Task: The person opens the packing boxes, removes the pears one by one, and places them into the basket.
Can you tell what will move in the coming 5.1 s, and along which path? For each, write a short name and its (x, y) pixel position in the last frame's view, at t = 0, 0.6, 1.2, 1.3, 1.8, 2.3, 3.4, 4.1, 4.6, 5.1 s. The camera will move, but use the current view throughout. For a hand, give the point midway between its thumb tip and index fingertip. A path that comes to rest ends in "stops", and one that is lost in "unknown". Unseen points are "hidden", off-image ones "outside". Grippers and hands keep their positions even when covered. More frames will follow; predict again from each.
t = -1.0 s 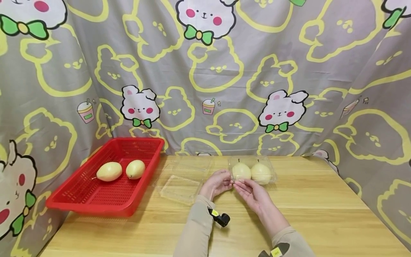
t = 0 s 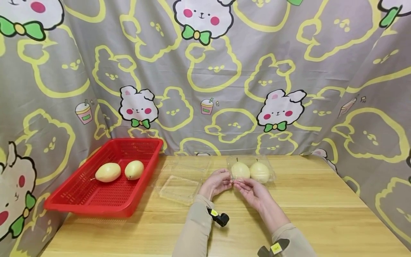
right hand: (243, 180) (242, 179) (241, 180) (241, 179) (241, 176) (242, 176) (246, 177) (272, 164) (284, 165) (279, 170)

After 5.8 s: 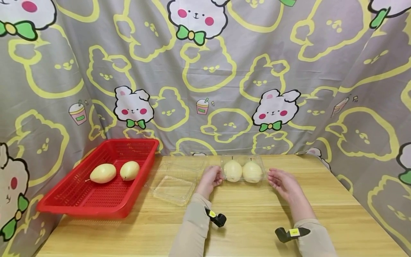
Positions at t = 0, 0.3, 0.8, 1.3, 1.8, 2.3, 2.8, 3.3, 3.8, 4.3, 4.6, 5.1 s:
left hand: (221, 171) (221, 168) (220, 172) (221, 172) (218, 164) (233, 158) (245, 161) (254, 186) stops
right hand: (270, 172) (269, 174) (268, 177) (268, 179) (268, 179) (268, 179) stops

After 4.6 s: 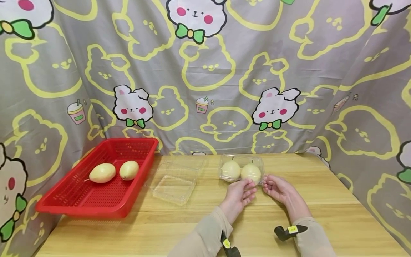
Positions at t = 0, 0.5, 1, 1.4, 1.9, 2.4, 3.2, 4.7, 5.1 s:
left hand: (253, 182) (253, 183) (252, 183) (253, 182) (253, 181) (253, 180) (251, 178) (235, 173) (231, 171)

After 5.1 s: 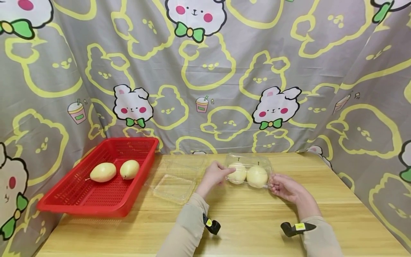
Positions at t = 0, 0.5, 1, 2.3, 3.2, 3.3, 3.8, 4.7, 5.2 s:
left hand: (231, 171) (233, 159) (237, 157) (225, 143) (223, 147) (223, 148) (223, 149) (222, 152) (221, 154)

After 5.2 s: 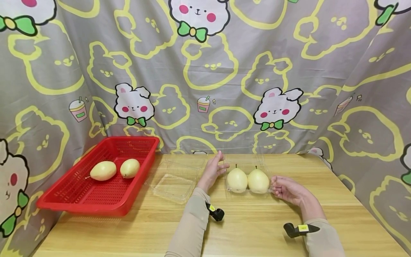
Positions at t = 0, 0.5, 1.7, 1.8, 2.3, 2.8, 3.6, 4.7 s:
left hand: (222, 154) (221, 152) (230, 143) (232, 144) (246, 158) (248, 175) (246, 179) (249, 180)
right hand: (274, 186) (275, 186) (281, 161) (280, 160) (271, 167) (270, 170) stops

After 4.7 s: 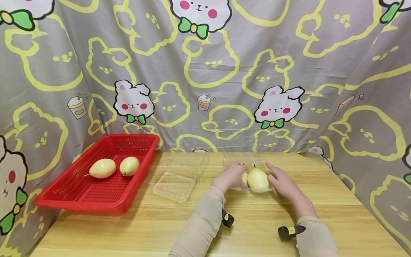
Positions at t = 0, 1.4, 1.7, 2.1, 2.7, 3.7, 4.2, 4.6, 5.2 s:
pale yellow pear: (242, 178) (236, 162) (232, 158) (228, 154) (221, 151) (202, 141) (184, 134) (171, 133) (150, 134)
left hand: (249, 179) (242, 161) (239, 156) (234, 151) (227, 148) (207, 138) (189, 132) (175, 131) (153, 132)

